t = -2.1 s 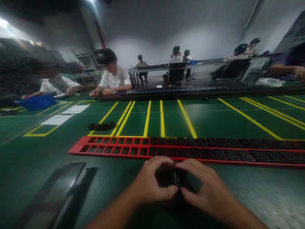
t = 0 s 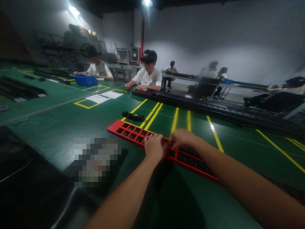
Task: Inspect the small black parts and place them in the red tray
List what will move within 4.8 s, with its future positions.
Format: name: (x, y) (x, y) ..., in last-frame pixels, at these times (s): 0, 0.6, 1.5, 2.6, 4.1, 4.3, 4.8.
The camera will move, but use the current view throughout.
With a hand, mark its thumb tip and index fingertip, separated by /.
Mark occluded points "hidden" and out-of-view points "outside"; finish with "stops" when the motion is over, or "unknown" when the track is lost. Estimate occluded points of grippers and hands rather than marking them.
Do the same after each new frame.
small black square part: (170, 141) (173, 143) (177, 146) stops
small black square part: (141, 118) (142, 117) (188, 129) (207, 183) (207, 187) (205, 186) (203, 185)
left hand: (164, 142)/(164, 142) (165, 142)/(166, 139) (170, 144)/(173, 140) (201, 187)/(212, 178) (200, 190)/(212, 178) (196, 188)/(209, 177) (195, 188)/(211, 177)
right hand: (171, 141)/(170, 137) (141, 120)/(141, 117) (186, 136)/(183, 129) (215, 199)/(211, 175) (214, 197)/(207, 175) (215, 198)/(204, 177) (212, 197)/(204, 177)

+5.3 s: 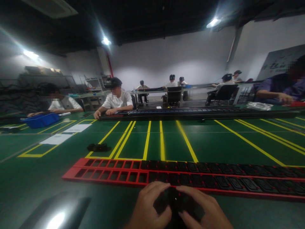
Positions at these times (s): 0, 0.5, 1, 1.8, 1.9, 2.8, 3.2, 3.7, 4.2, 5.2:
small black square part: (173, 197) (174, 202) (172, 211) (141, 175) stops
small black square part: (104, 148) (104, 148) (104, 148) (104, 148) (104, 148) (104, 148) (103, 147) (115, 143) (130, 144) (178, 194)
left hand: (164, 204)/(171, 186) (165, 211)/(175, 191) (167, 216)/(175, 199) (139, 178)/(143, 170) (139, 178)/(143, 172) (131, 163)/(132, 158) (104, 146)/(100, 144) (116, 144)/(112, 142) (130, 149)/(133, 141) (188, 224)/(179, 181)
right hand: (185, 209)/(175, 189) (183, 213)/(171, 189) (181, 221)/(167, 198) (177, 216)/(168, 192) (177, 217)/(167, 193) (177, 215)/(168, 198) (178, 215)/(169, 196) (179, 214)/(169, 197) (179, 212)/(169, 196) (183, 204)/(178, 185)

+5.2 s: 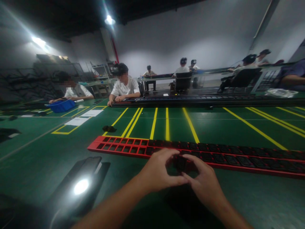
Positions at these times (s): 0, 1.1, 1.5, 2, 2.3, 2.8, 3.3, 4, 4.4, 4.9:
small black square part: (179, 163) (172, 166) (169, 168) (170, 169) (167, 168) (170, 168) (170, 168) (171, 171) (169, 169) (170, 175)
left hand: (185, 181)/(180, 153) (173, 179)/(174, 163) (174, 178)/(174, 165) (176, 184)/(177, 166) (174, 180)/(175, 163) (168, 177)/(173, 163) (169, 177)/(172, 163) (170, 181)/(174, 163) (169, 177)/(171, 164) (170, 182)/(176, 168)

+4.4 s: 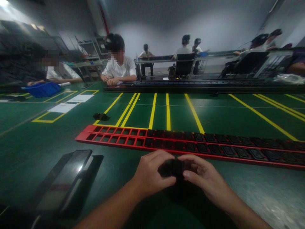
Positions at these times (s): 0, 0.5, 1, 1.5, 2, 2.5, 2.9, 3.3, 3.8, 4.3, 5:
small black square part: (176, 168) (177, 176) (146, 140) (143, 129) (144, 129) (144, 130) (144, 131) stops
small black square part: (104, 117) (104, 117) (104, 117) (104, 117) (104, 117) (104, 117) (104, 117) (104, 117) (105, 116) (114, 119) (182, 155)
left hand: (173, 174)/(176, 160) (174, 180)/(183, 165) (145, 144)/(150, 135) (141, 133)/(145, 127) (140, 133)/(145, 129) (140, 135)/(145, 131) (141, 136)/(146, 132) (141, 131)/(141, 121) (106, 119)/(103, 115) (118, 116)/(117, 115) (180, 166)/(180, 147)
right hand: (181, 171)/(178, 160) (181, 177)/(177, 166) (179, 181)/(173, 163) (180, 181)/(174, 163) (180, 181)/(173, 165) stops

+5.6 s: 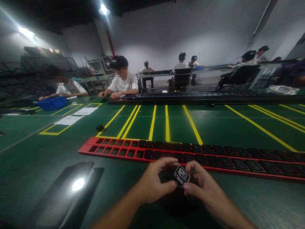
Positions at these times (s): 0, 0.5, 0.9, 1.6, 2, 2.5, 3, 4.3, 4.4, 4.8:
small black square part: (182, 175) (182, 178) (181, 179) (184, 175) (181, 179) (180, 174) (181, 174) (181, 180) (178, 178) (176, 182)
left hand: (176, 185)/(178, 161) (177, 189)/(183, 171) (176, 188)/(183, 171) (175, 187)/(181, 172) (176, 189)/(183, 172) (173, 181)/(179, 169) (174, 182)/(178, 169) (178, 190)/(182, 171) (176, 188)/(180, 172) (176, 189)/(184, 171)
right hand: (181, 181)/(184, 173) (179, 182)/(184, 179) (180, 181)/(181, 172) (183, 177)/(185, 166) (183, 178)/(182, 175) (182, 181)/(183, 170) (182, 180)/(182, 171) (184, 176)/(182, 173) (183, 178)/(181, 171) (180, 182)/(177, 170)

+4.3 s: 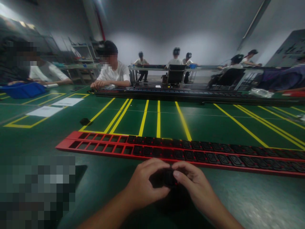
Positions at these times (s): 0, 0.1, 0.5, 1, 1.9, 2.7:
small black square part: (169, 177) (166, 175) (164, 178) (147, 165) (129, 146) (131, 146)
left hand: (165, 186)/(171, 167) (164, 184)/(169, 168) (164, 185)/(172, 167) (145, 169)/(153, 158) (126, 151)/(131, 145) (125, 151)/(133, 148)
right hand: (173, 172)/(171, 169) (172, 174)/(169, 167) (168, 178)/(166, 166) (165, 181)/(163, 164) (166, 182)/(162, 164) (166, 182)/(162, 167)

